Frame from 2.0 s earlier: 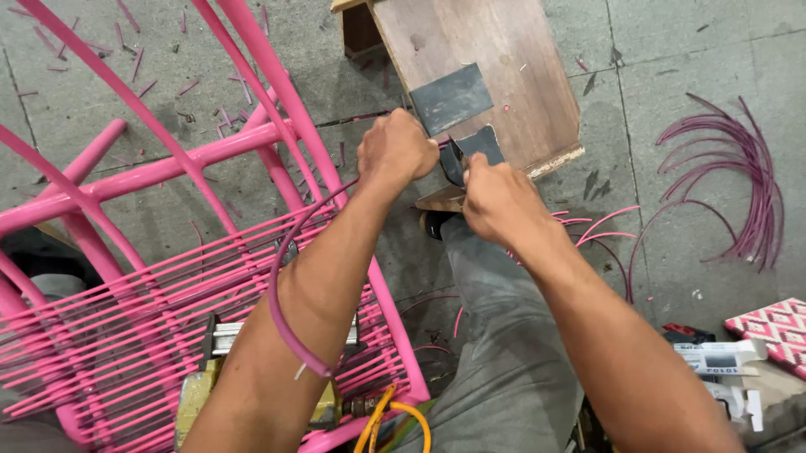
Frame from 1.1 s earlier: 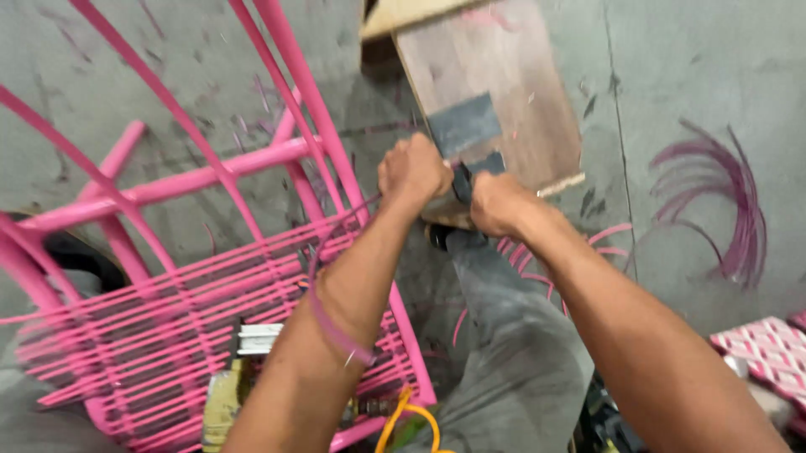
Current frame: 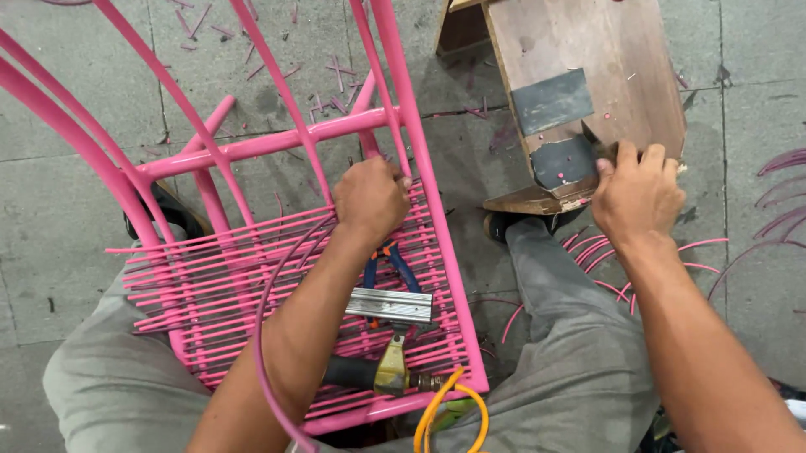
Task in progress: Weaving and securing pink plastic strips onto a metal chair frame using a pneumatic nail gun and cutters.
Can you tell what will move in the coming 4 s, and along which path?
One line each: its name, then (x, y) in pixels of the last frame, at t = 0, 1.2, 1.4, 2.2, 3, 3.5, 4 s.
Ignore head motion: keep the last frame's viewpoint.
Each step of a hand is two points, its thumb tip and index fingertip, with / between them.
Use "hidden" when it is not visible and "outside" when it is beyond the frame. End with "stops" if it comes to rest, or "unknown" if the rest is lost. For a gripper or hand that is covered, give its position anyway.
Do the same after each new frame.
purple plastic strip: (259, 321) (275, 301) (282, 291) (310, 282) (313, 286) (313, 280) (310, 280)
yellow pneumatic nail gun with hose: (365, 359) (365, 359) (349, 357) (494, 230) (481, 202) stops
left hand: (408, 181)/(402, 179) (408, 187)/(397, 176) (405, 184)/(401, 177) (398, 186)/(397, 171) (400, 184)/(396, 167) stops
right hand: (601, 162)/(622, 157) (436, 195)/(445, 188) (349, 365)/(346, 322) (461, 279)/(462, 272) (442, 238)/(438, 223) stops

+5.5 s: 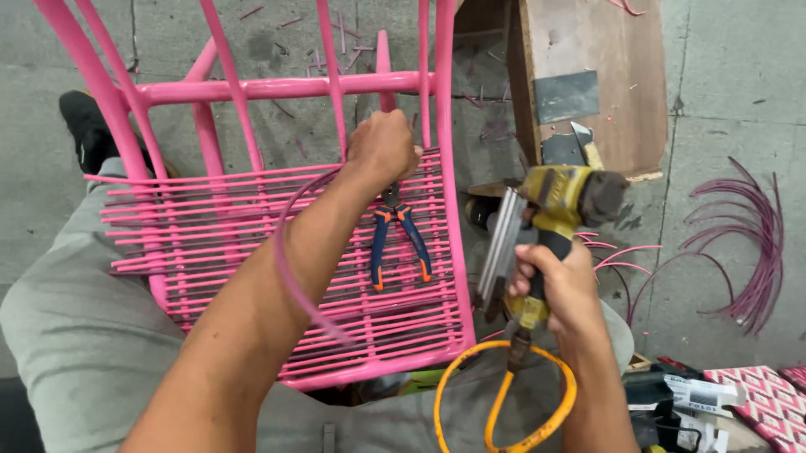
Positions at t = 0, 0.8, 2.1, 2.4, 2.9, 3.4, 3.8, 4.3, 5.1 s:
purple plastic strip: (280, 233) (233, 180) (258, 177) (265, 174) (258, 173) (234, 162) (233, 168) (230, 168) (239, 168)
yellow pneumatic nail gun with hose: (552, 230) (470, 235) (370, 191) (370, 192) (370, 237) (274, 224) (236, 212) (226, 208) (238, 200)
left hand: (415, 150)/(404, 140) (336, 156)/(328, 148) (321, 155)/(323, 145) (325, 149)/(327, 141) (302, 149)/(308, 143) (202, 165)/(205, 152) (208, 154)/(210, 145) (208, 158)/(211, 151) (213, 159)/(214, 148)
right hand: (521, 248)/(526, 234) (442, 263)/(451, 267) (348, 220)/(349, 196) (348, 219)/(349, 198) (346, 260)/(354, 269) (256, 253)/(265, 241) (218, 242)/(226, 211) (209, 238)/(218, 212) (223, 228)/(231, 217)

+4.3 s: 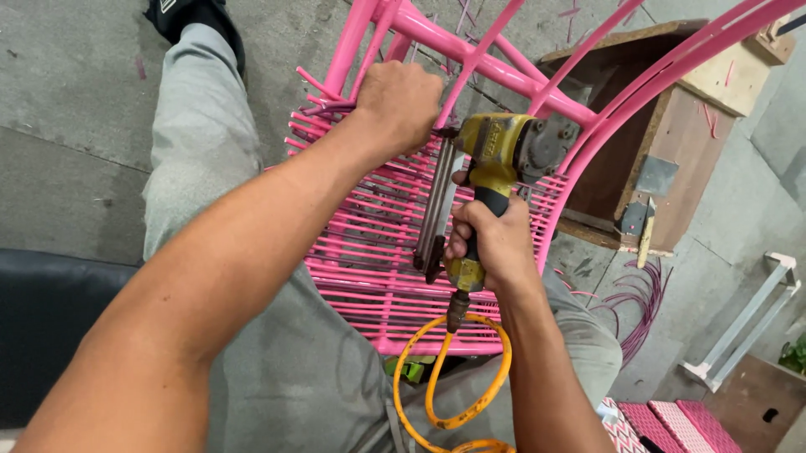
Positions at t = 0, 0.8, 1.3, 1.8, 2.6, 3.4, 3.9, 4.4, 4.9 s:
purple plastic strip: (435, 131) (440, 134) (443, 129) (417, 122) (396, 105) (392, 93) (391, 93) (396, 89) (401, 107)
yellow pneumatic nail gun with hose: (490, 189) (487, 183) (494, 208) (507, 231) (449, 171) (438, 140) (438, 137) (432, 131) (452, 202)
left hand: (419, 111)/(419, 103) (419, 112)/(422, 101) (417, 101)/(415, 99) (366, 77)/(366, 66) (360, 85)/(341, 9) (363, 84)/(353, 22) (366, 84)/(355, 21) (371, 75)/(358, 10) (366, 76)/(355, 29)
right hand: (459, 209)/(456, 182) (463, 203)/(461, 191) (470, 230)/(482, 225) (480, 255)/(493, 247) (412, 198)/(426, 182) (392, 170)/(393, 144) (391, 170)/(389, 143) (384, 163)/(386, 163) (440, 256)/(438, 184)

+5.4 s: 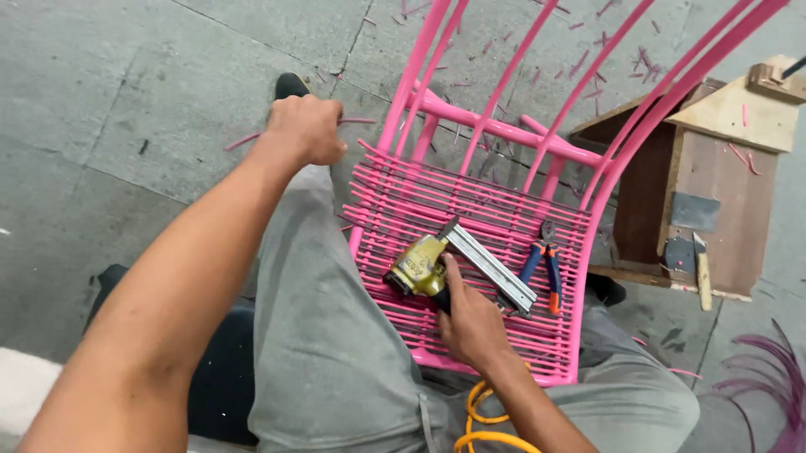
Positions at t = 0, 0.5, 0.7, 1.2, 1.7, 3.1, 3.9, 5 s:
purple plastic strip: (435, 170) (442, 160) (438, 164) (430, 165) (427, 160) (392, 141) (403, 147) (416, 149)
blue and orange cutting pliers: (544, 257) (544, 257) (543, 248) (562, 235) (483, 188) (437, 146) (474, 97) (518, 223)
left hand: (340, 145)/(329, 126) (398, 134)/(385, 124) (392, 145)/(386, 142) (401, 165)/(399, 162) (400, 169)/(400, 178) (390, 152)/(391, 151) (386, 147)/(386, 143) (395, 153)/(397, 148)
right hand: (443, 314)/(454, 254) (453, 277)/(462, 253) (529, 247)/(552, 239) (542, 246)/(578, 224) (469, 202)/(471, 188) (436, 155)/(423, 142) (459, 118)/(472, 116) (431, 158)/(429, 152)

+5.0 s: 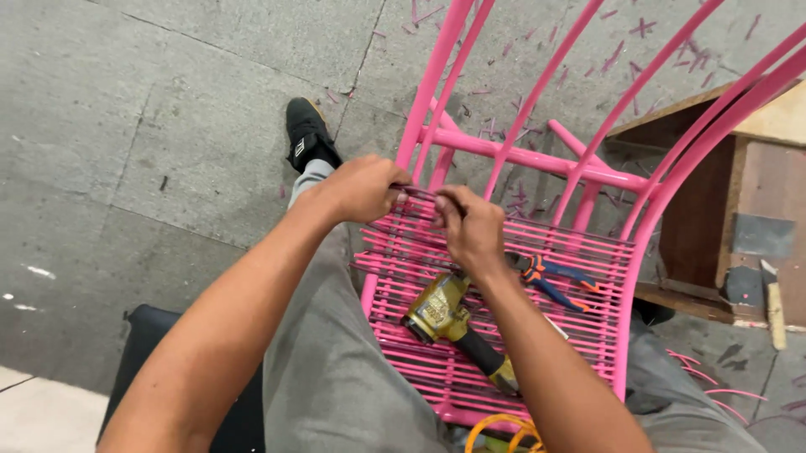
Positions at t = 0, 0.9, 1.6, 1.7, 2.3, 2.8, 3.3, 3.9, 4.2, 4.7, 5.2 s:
left hand: (400, 200)/(402, 193) (407, 205)/(415, 197) (403, 190)/(399, 184) (400, 179)/(397, 178) (400, 191)/(382, 185) (388, 175)/(382, 161) (397, 188)/(403, 186) (399, 184)/(400, 179) (397, 181)/(388, 173) (387, 187)/(387, 180) (393, 195)/(398, 192)
right hand: (440, 202)/(438, 193) (432, 209)/(433, 204) (424, 194)/(429, 190) (423, 191)/(424, 187) (413, 195)/(420, 192) (463, 268)/(460, 256) (428, 198)/(422, 186) (418, 195)/(416, 188) (417, 198)/(414, 191) (469, 303)/(468, 287) (468, 342)/(465, 315)

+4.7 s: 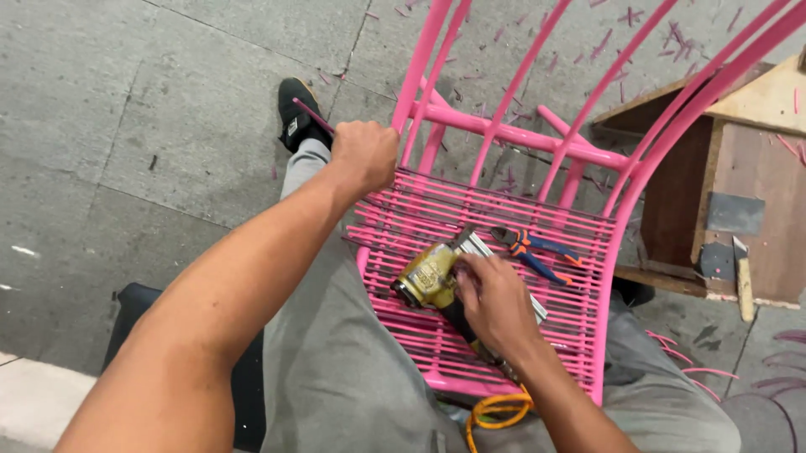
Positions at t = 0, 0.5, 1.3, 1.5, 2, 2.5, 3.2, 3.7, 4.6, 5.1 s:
purple plastic strip: (416, 174) (421, 170) (413, 168) (412, 164) (405, 158) (403, 157) (404, 157) (405, 154) (423, 159) (436, 164)
yellow pneumatic nail gun with hose: (447, 292) (448, 285) (461, 265) (445, 207) (409, 185) (407, 182) (393, 179) (388, 172) (473, 296) (472, 304)
left hand: (381, 164)/(380, 157) (387, 171)/(392, 168) (383, 165)/(382, 162) (389, 160)/(386, 159) (388, 156)/(386, 153) (389, 153)/(387, 152) (390, 151)/(389, 148) (393, 150)/(391, 148) (351, 146)/(378, 136) (370, 146)/(362, 143)
right hand: (461, 277)/(461, 261) (460, 315)/(457, 288) (434, 269)/(456, 249) (493, 182)/(444, 211) (442, 157)/(417, 193) (442, 153)/(415, 190) (420, 153)/(407, 197) (399, 147)/(405, 199) (482, 335)/(470, 274) (479, 358)/(486, 314)

